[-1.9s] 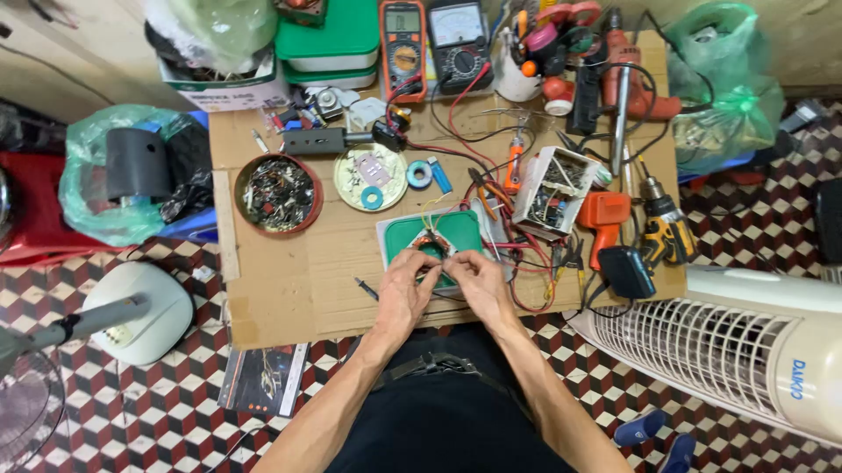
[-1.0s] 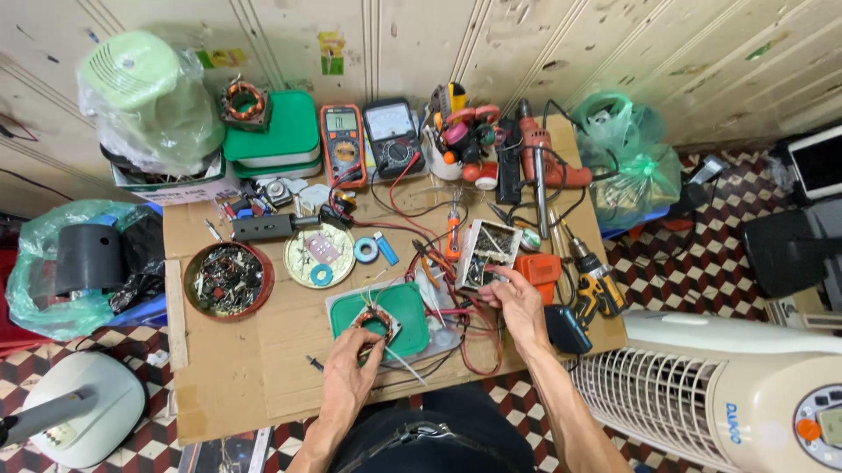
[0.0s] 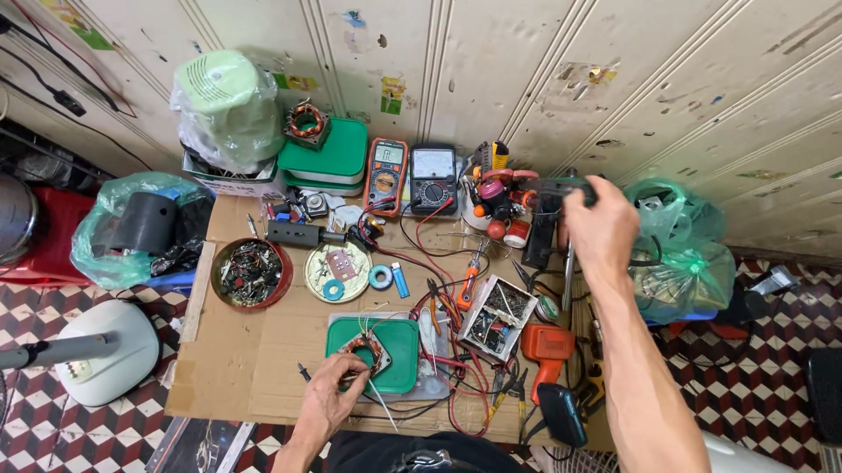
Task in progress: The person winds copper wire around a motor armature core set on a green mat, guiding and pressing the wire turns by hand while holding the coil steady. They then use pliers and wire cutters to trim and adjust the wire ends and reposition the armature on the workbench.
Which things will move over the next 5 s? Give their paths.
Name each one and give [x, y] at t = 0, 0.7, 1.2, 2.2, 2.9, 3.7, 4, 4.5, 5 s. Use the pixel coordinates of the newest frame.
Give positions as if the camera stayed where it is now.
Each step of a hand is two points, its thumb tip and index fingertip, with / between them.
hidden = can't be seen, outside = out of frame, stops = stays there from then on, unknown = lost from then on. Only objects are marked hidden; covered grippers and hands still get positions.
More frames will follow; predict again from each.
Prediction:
copper-wound motor stator: [364, 356] [354, 370] stops
green utility knife: [563, 188] [456, 377] [380, 445] [367, 444] stops
right hand: [580, 189]/[592, 174] [474, 371]/[450, 347] [379, 411]/[379, 386] [363, 404]/[369, 380] [374, 402]/[372, 381] [373, 402]/[372, 381] stops

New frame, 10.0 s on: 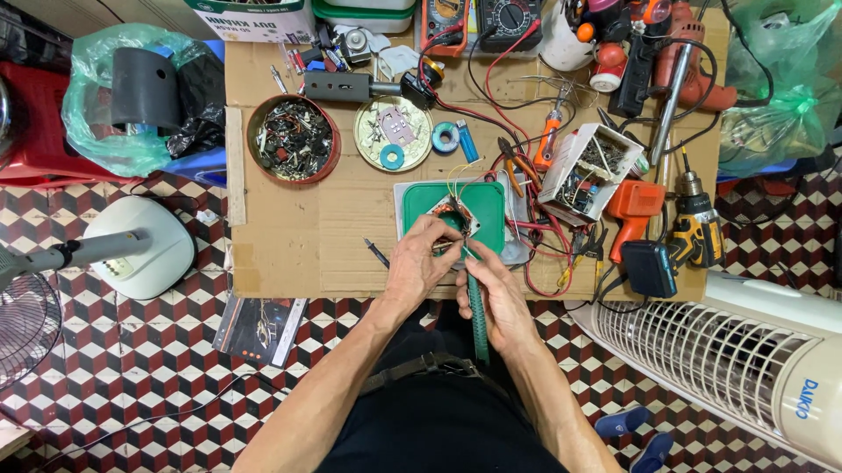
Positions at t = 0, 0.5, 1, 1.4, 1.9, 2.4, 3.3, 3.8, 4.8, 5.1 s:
green utility knife: [475, 305] [479, 304] [488, 303] [479, 308] [479, 306] [480, 305] [510, 314] [474, 312] [482, 310] [481, 310]
right hand: [471, 261]/[466, 241] [474, 262]/[467, 242] [487, 257]/[481, 238] [479, 239]/[476, 248] [482, 237]/[475, 246] [476, 241]/[473, 246] [516, 269]/[516, 240] [468, 262]/[465, 245] [475, 262]/[471, 244] [476, 262]/[469, 244]

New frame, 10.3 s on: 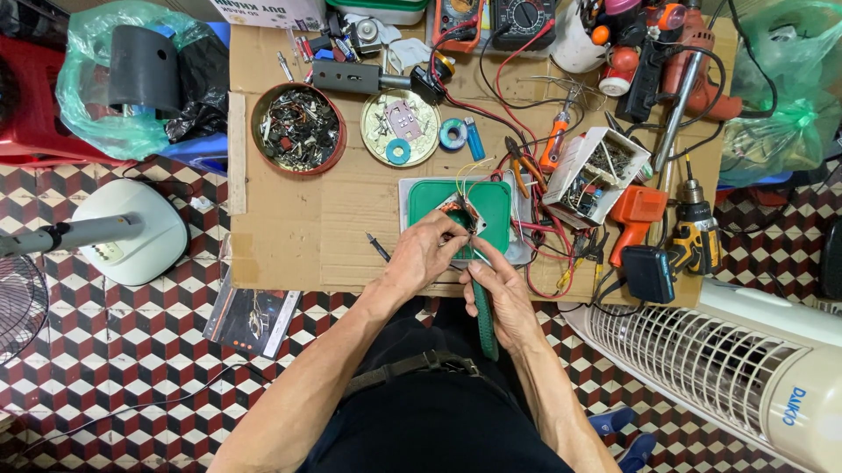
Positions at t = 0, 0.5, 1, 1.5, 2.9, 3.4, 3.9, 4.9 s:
right hand: [473, 265]/[471, 239] [488, 262]/[482, 237] [470, 262]/[468, 238] [477, 262]/[468, 241] [472, 260]/[469, 240] [476, 259]/[471, 241] [486, 258]/[481, 239] [478, 243]/[477, 245]

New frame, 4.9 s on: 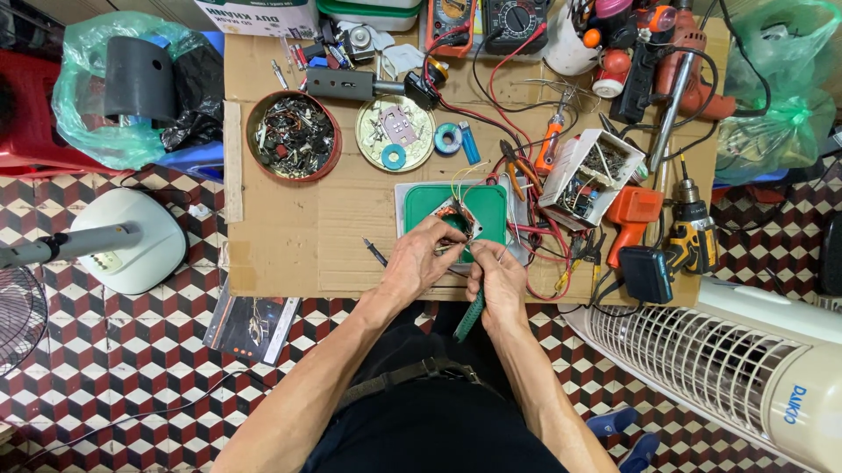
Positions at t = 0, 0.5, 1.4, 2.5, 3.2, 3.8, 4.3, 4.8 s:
green utility knife: [472, 314] [503, 324] [474, 315] stops
right hand: [475, 247]/[474, 249] [498, 252]/[493, 249] [468, 260]/[467, 246] [480, 262]/[473, 248] stops

